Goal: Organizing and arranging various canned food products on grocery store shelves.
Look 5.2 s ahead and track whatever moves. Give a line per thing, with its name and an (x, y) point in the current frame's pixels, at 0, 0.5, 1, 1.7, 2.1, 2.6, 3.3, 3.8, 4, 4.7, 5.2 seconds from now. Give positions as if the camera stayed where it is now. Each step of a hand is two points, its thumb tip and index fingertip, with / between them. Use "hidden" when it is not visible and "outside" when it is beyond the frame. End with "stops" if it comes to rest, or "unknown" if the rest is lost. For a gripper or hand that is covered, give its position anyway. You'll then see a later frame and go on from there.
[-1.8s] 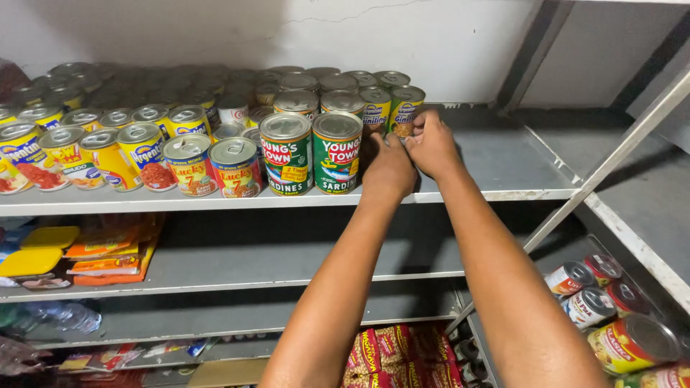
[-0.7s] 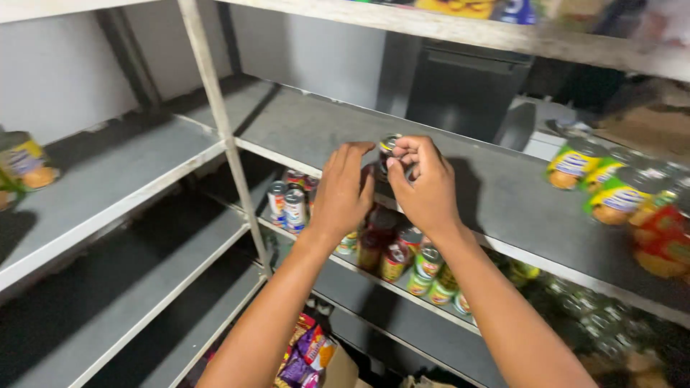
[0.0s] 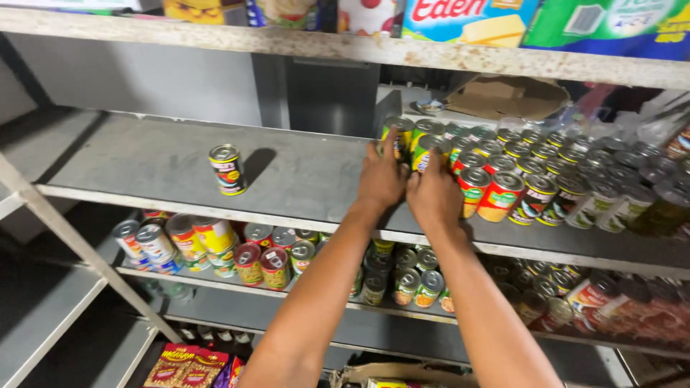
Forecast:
green and yellow Giniling can: (397, 136) (394, 136) (396, 150) (384, 163) (385, 162) (321, 165) outside outside outside outside outside
green and yellow Giniling can: (429, 154) (428, 156) (423, 163) (417, 171) (416, 170) (362, 178) outside outside outside outside outside
left hand: (407, 169)/(391, 125) (399, 159)/(389, 135) (400, 153)/(388, 148) (399, 168)/(360, 141) (393, 184)/(372, 159) (329, 189)/(300, 156) outside outside outside outside outside
right hand: (412, 175)/(435, 146) (409, 177)/(430, 147) (410, 180)/(417, 171) (404, 181)/(426, 160) (404, 183)/(429, 154) (349, 194)/(377, 157) outside outside outside outside outside

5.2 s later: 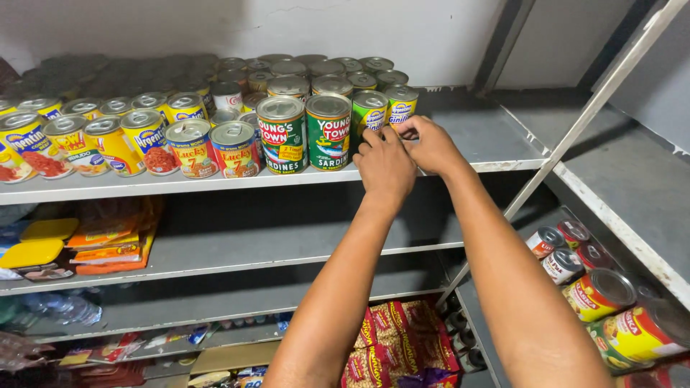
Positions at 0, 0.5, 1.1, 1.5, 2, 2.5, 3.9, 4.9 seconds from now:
left hand: (399, 147)/(382, 132) (405, 145)/(376, 123) (406, 144)/(377, 128) (405, 146)/(385, 145) (435, 197)/(427, 162) outside unknown
right hand: (400, 141)/(399, 132) (404, 145)/(405, 123) (404, 143)/(408, 125) (407, 140)/(410, 134) (442, 186)/(438, 160) outside unknown

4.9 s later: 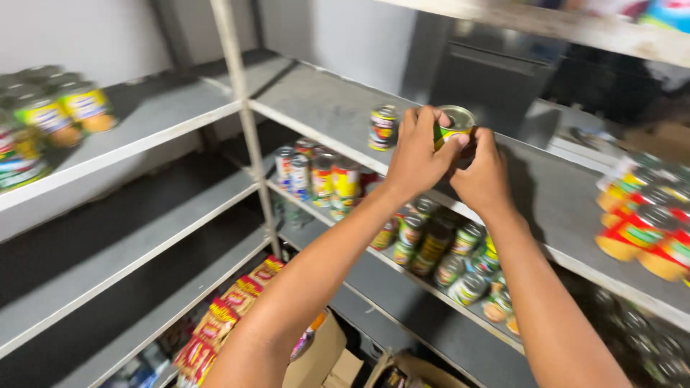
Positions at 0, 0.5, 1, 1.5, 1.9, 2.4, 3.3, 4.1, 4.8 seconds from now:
green and yellow Giniling can: (454, 128) (230, 104) (76, 115) (56, 128) (53, 130) (54, 134) (48, 135) (48, 135) hidden
left hand: (463, 139)/(444, 121) (241, 109)/(214, 89) (83, 156)/(69, 140) (79, 156)/(62, 147) (83, 158)/(68, 150) (83, 156)/(65, 146) (101, 174)/(66, 152) (210, 152)/(179, 125) (464, 179)/(458, 152)
right hand: (447, 152)/(466, 138) (237, 121)/(251, 107) (76, 135)/(102, 109) (83, 141)/(83, 128) (76, 145)/(82, 133) (94, 142)/(83, 136) (94, 131)/(90, 125) (206, 133)/(207, 128) (482, 178)/(490, 168)

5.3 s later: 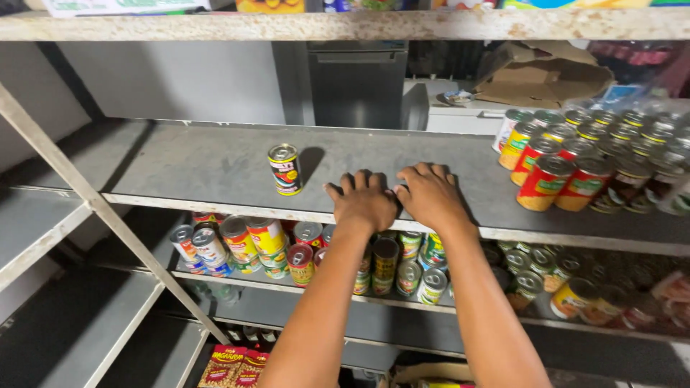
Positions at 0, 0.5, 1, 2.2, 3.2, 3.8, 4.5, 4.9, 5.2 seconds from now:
small red San Marino can: (543, 182) (543, 182) (543, 182) (543, 182) (562, 183) (562, 186) (395, 190) (104, 267) outside
small red San Marino can: (583, 184) (583, 184) (583, 184) (583, 184) (607, 186) (610, 197) (440, 189) (153, 244) outside
left hand: (393, 192)/(378, 178) (395, 192)/(382, 179) (396, 196)/(380, 181) (404, 208)/(385, 185) (576, 207)/(554, 158) (567, 208)/(558, 177) (405, 217)/(390, 173) (134, 287)/(62, 256) outside
right hand: (400, 191)/(404, 175) (402, 190)/(408, 178) (402, 190)/(408, 181) (408, 190)/(412, 186) (591, 189)/(618, 172) (587, 205)/(626, 194) (422, 203)/(444, 182) (154, 260)/(157, 232) outside

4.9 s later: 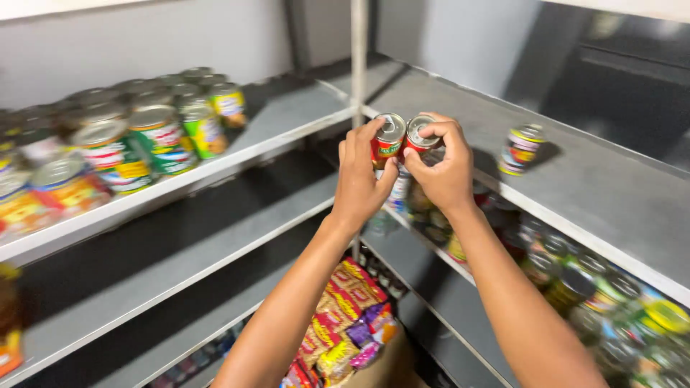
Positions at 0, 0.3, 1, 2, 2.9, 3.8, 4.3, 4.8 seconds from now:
small red San Marino can: (387, 138) (280, 110) (231, 112) (228, 113) stops
small red San Marino can: (422, 138) (309, 106) (255, 111) (251, 109) (248, 100) stops
left hand: (392, 160)/(380, 117) (289, 130)/(267, 91) (236, 128)/(221, 99) (229, 123)/(217, 96) (350, 196)/(355, 181) outside outside outside
right hand: (408, 151)/(424, 132) (301, 117)/(310, 100) (263, 121)/(266, 92) (261, 123)/(267, 120) (385, 211)/(389, 208) outside outside outside

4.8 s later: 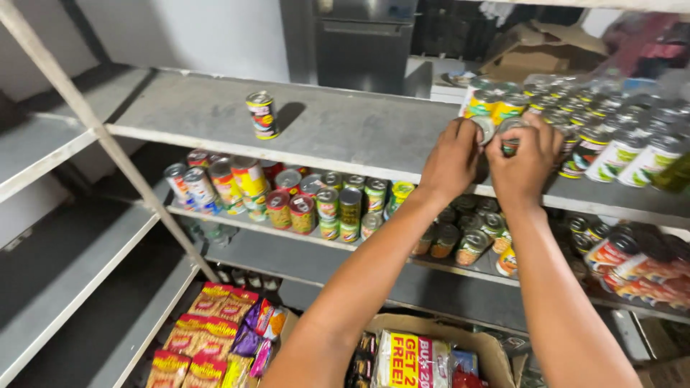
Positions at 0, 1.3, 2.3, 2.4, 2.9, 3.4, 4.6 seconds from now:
small red San Marino can: (480, 134) outside outside outside outside stops
small red San Marino can: (511, 137) outside outside outside outside outside outside
left hand: (475, 148)/(475, 131) outside outside outside outside outside (266, 332)/(247, 309)
right hand: (500, 140)/(510, 139) outside outside outside outside outside (338, 298)/(338, 287)

